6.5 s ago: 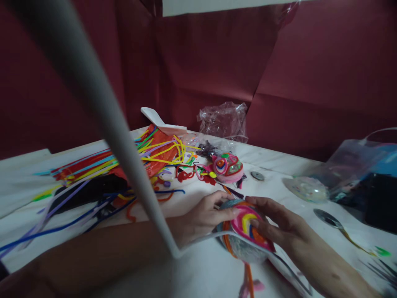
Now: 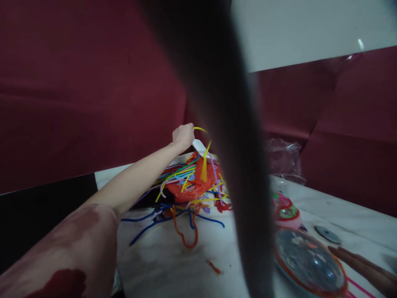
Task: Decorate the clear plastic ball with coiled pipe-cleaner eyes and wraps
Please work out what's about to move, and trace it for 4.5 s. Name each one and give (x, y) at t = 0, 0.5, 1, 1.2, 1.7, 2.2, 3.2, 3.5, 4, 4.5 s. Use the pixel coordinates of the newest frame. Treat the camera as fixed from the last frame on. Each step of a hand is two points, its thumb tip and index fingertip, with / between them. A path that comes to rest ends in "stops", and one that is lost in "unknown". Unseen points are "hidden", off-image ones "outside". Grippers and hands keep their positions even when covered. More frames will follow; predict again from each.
yellow pipe cleaner: (203, 132) (217, 131) (234, 128) (255, 137) (306, 180) (359, 269) (334, 269) (341, 268) (297, 282) outside
left hand: (195, 134)/(192, 133) (205, 139)/(206, 139) (212, 140)/(211, 138) (220, 149)/(223, 150) (237, 183)/(244, 190) (359, 272)/(365, 283) (364, 280)/(352, 288) (353, 265)/(350, 277) (356, 254)/(351, 263) (354, 254)/(342, 261)

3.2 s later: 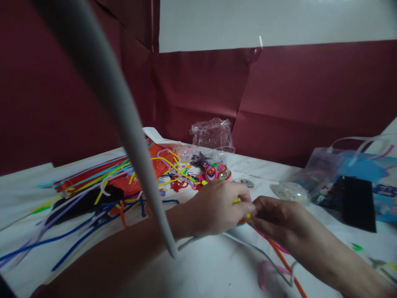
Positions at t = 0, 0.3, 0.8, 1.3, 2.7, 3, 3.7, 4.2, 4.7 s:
yellow pipe cleaner: (242, 208) (245, 205) (221, 228) (226, 243) (224, 245) (226, 247) (232, 253) (229, 246) (224, 247)
left hand: (255, 208)/(250, 215) (250, 201)/(249, 209) (252, 192)/(249, 200) (251, 193)/(245, 201) (256, 209)/(247, 210) (252, 213)/(246, 215) (263, 198)/(255, 204) (259, 203)/(244, 205) (261, 202)/(245, 202)
right hand: (245, 218)/(251, 227) (249, 211)/(255, 224) (260, 194)/(263, 198) (253, 200)/(251, 206) (257, 210)/(259, 224) (254, 213)/(257, 226) (262, 203)/(265, 204) (255, 204)/(253, 211) (258, 207)/(262, 210)

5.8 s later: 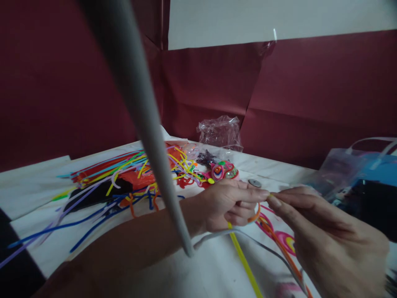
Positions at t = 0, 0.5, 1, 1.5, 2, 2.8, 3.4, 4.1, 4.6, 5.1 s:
yellow pipe cleaner: (234, 240) (229, 237) (238, 243) (234, 239) (235, 240) (236, 239) (234, 242) (231, 241) (222, 239) (235, 248)
left hand: (270, 194)/(258, 198) (260, 192)/(252, 197) (273, 195)/(265, 202) (268, 195)/(254, 198) (276, 195)/(254, 198) (275, 197)/(261, 199) (282, 199)/(263, 200) (275, 197)/(257, 200) (264, 197)/(253, 199) (275, 199)/(265, 205)
right hand: (269, 198)/(272, 204) (262, 199)/(259, 208) (270, 198)/(275, 197) (265, 199)/(264, 209) (267, 198)/(268, 201) (269, 197)/(267, 204) (271, 200)/(275, 206) (269, 200)/(269, 210) (263, 203)/(260, 209) (271, 203)/(276, 211)

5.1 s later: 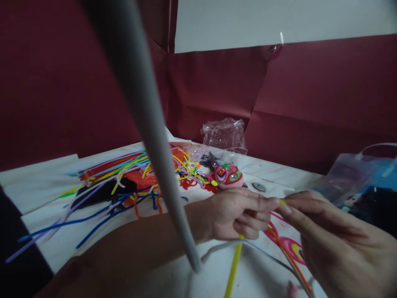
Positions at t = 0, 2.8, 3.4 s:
pink and yellow coiled pipe-cleaner eye: (293, 250) hidden (241, 180)
yellow pipe cleaner: (238, 251) (201, 212) (210, 214)
left hand: (279, 203)/(269, 208) (215, 171)/(214, 173) (230, 180)/(236, 172)

